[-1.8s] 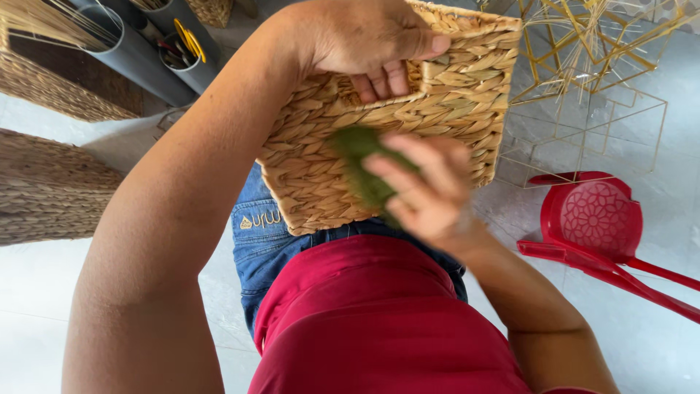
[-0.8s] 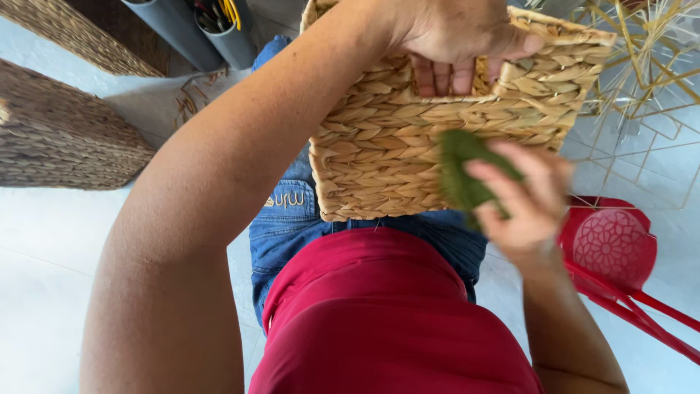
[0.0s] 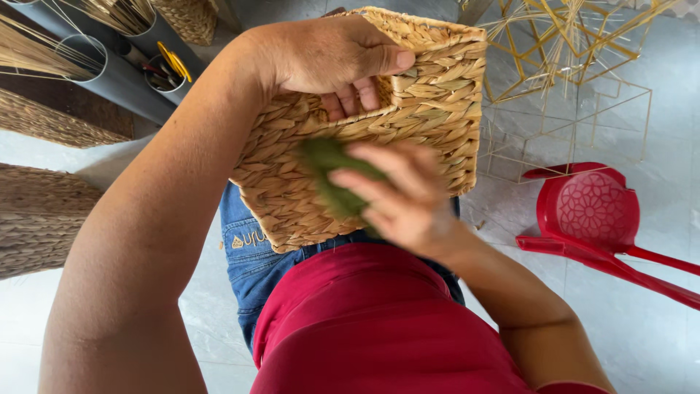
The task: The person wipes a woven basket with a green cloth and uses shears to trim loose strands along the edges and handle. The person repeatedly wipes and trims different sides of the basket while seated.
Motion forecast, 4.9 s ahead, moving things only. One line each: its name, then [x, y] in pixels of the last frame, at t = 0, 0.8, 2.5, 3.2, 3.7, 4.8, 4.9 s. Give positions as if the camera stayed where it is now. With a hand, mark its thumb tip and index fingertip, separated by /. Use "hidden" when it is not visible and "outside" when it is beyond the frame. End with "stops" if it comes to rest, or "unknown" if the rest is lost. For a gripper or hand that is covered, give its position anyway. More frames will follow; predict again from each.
woven rectangular basket: [366, 131] [366, 117] hidden [364, 128] [359, 116] [328, 129] [334, 125]
green cloth: [339, 177] [262, 226] [311, 203] [477, 144] [243, 191] [458, 63] [446, 58]
left hand: [411, 55]/[398, 75] [416, 49]/[409, 62] unknown
right hand: [368, 204]/[348, 179] [298, 244]/[264, 223] [317, 222]/[303, 205] [483, 152]/[481, 120] [262, 219]/[222, 199] [473, 51]/[472, 40] [457, 45]/[454, 37]

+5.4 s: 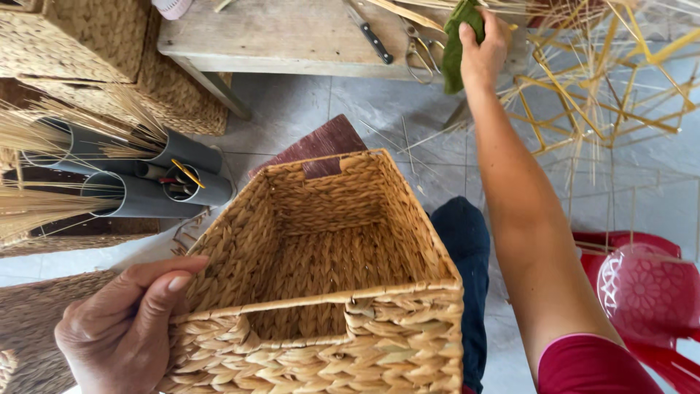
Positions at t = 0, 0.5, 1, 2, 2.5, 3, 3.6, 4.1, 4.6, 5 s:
woven rectangular basket: [323, 285] [319, 258] [325, 265] [323, 269] [326, 307] [328, 352] [327, 355] [326, 347] [330, 340] [329, 340]
metal shears: [419, 46] [419, 46] [404, 38] [410, 39] [426, 86] [537, 314] [386, 338] [372, 331] [356, 337] [352, 337]
left hand: [181, 272]/[183, 256] [183, 259]/[188, 244] [197, 262]/[203, 248] [204, 258]/[212, 248] [228, 238]/[232, 229] [281, 338]/[296, 300] [288, 323]/[307, 293] [294, 311]/[302, 286] [299, 301]/[305, 275] [298, 302]/[306, 279]
right hand: [458, 25]/[476, 3] [374, 45]/[374, 24] [402, 57]/[406, 32] [415, 58]/[423, 45] [430, 90]/[426, 76] [510, 316]/[537, 252] [455, 350]/[403, 322] [444, 341]/[387, 316] [425, 336]/[374, 320] [421, 340]/[371, 314]

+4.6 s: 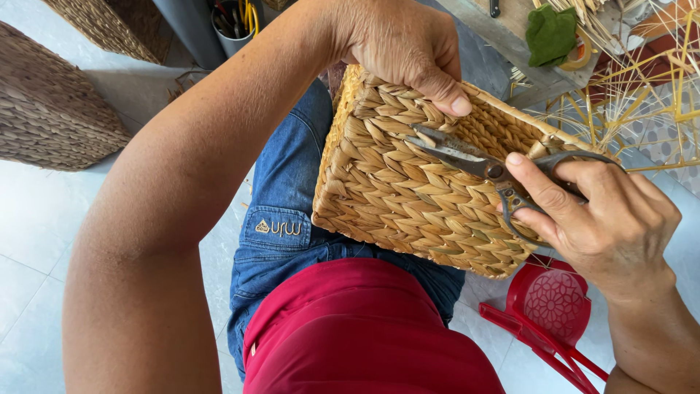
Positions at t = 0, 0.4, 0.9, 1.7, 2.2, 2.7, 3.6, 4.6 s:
woven rectangular basket: [443, 177] [444, 177] [445, 176] [442, 175] [439, 174] [442, 175] [445, 178] [457, 184]
metal shears: [494, 171] [493, 168] [492, 167] [503, 156] [502, 153] [501, 152] [511, 180] [519, 224]
left hand: [466, 114]/[440, 117] [465, 114]/[439, 119] [466, 114]/[440, 120] [492, 96]/[441, 106] [489, 100]/[441, 108] [490, 98]/[445, 105] [491, 96]/[435, 108] [405, 123]/[407, 106]
right hand: [516, 212]/[513, 165] [511, 214]/[512, 159] [515, 216]/[513, 159] [518, 205]/[525, 149] [531, 206]/[524, 146] [532, 208]/[523, 148] [538, 225]/[533, 172] [530, 266]/[535, 216]

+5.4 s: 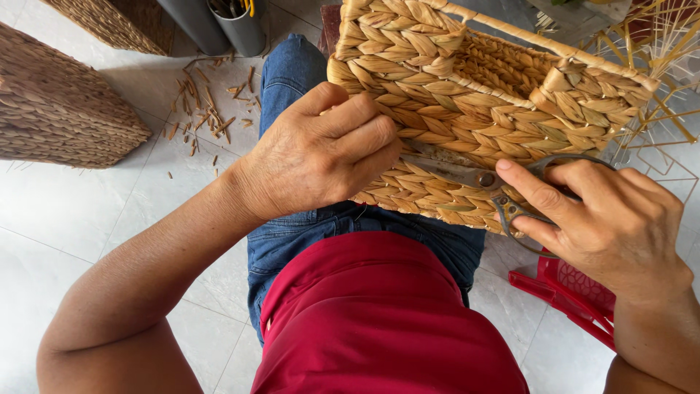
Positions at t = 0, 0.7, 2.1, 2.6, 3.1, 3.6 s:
woven rectangular basket: [476, 115] [478, 117] [429, 119] [463, 135] [447, 129] [453, 125]
metal shears: [487, 180] [475, 182] [521, 195] [521, 230] [516, 203] [510, 202]
left hand: [376, 161]/[388, 141] [385, 160]/[400, 133] [370, 171]/[382, 155] [493, 24]/outside [507, 119]/[505, 68] [516, 133]/[537, 90]
right hand: [518, 221]/[504, 169] [505, 231]/[488, 174] [490, 215]/[536, 183] [503, 227]/[548, 195] [491, 225]/[527, 188] [489, 225]/[517, 186]

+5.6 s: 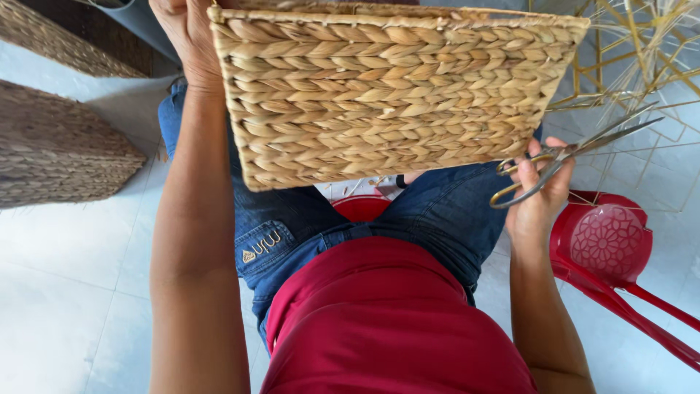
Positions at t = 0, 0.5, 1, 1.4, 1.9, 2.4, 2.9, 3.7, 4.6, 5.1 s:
woven rectangular basket: hidden [383, 108] [385, 109] [385, 103] [386, 97] [381, 94] [382, 89] [385, 87] [392, 89] [392, 88]
metal shears: [567, 153] [551, 174] [552, 165] [450, 180] [431, 157] [422, 155] [452, 155] [469, 148] [481, 146] [412, 151]
right hand: [522, 163]/[551, 143] [510, 186]/[539, 166] [511, 182]/[544, 159] [447, 206]/[461, 169] [454, 176]/[441, 146] [448, 183]/[427, 144] [454, 179]/[457, 138] [458, 173]/[479, 136] [463, 169]/[488, 140] [417, 174]/[416, 134]

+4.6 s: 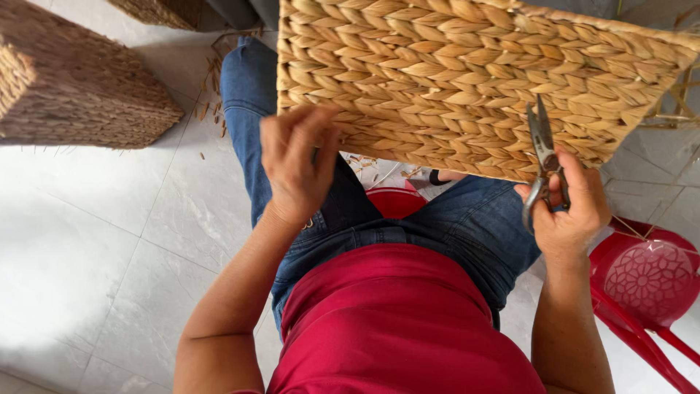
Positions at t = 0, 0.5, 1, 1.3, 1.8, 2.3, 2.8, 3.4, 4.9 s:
woven rectangular basket: [465, 82] [465, 81] [468, 73] [458, 79] [469, 91] [468, 93] [467, 88] [467, 94] [427, 81]
metal shears: [548, 161] [469, 155] [385, 116] [475, 114] [531, 153] [451, 168] [434, 152] [414, 154] [504, 186]
left hand: [342, 126]/[333, 107] [314, 85]/[303, 84] [320, 83]/[306, 81] [245, 71]/[231, 64] [323, 119]/[281, 84] [334, 136]/[336, 122] [336, 135]/[335, 126] [333, 135]/[329, 132] [257, 108]/[259, 68]
right hand: [519, 182]/[558, 156] [468, 182]/[480, 138] [418, 157]/[388, 101] [467, 144]/[475, 99] [508, 176]/[543, 147] [465, 195]/[461, 154] [462, 177]/[440, 139] [449, 182]/[417, 141] [484, 209]/[529, 176]

